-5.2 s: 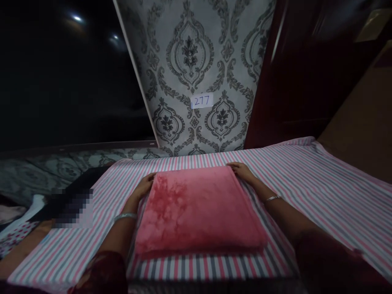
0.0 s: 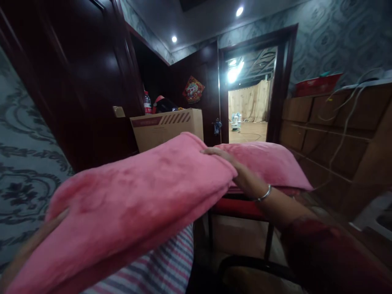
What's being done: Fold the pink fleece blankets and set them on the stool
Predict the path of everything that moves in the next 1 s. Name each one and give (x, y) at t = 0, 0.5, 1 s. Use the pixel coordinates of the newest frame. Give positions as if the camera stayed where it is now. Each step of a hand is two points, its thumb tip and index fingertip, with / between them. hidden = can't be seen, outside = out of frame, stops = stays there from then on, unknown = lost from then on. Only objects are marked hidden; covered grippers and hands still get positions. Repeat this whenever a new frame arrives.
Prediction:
folded pink fleece blanket: (135, 200) (231, 135) (250, 151)
right hand: (206, 154)/(202, 154) (253, 108)/(253, 110) (249, 123)/(247, 125)

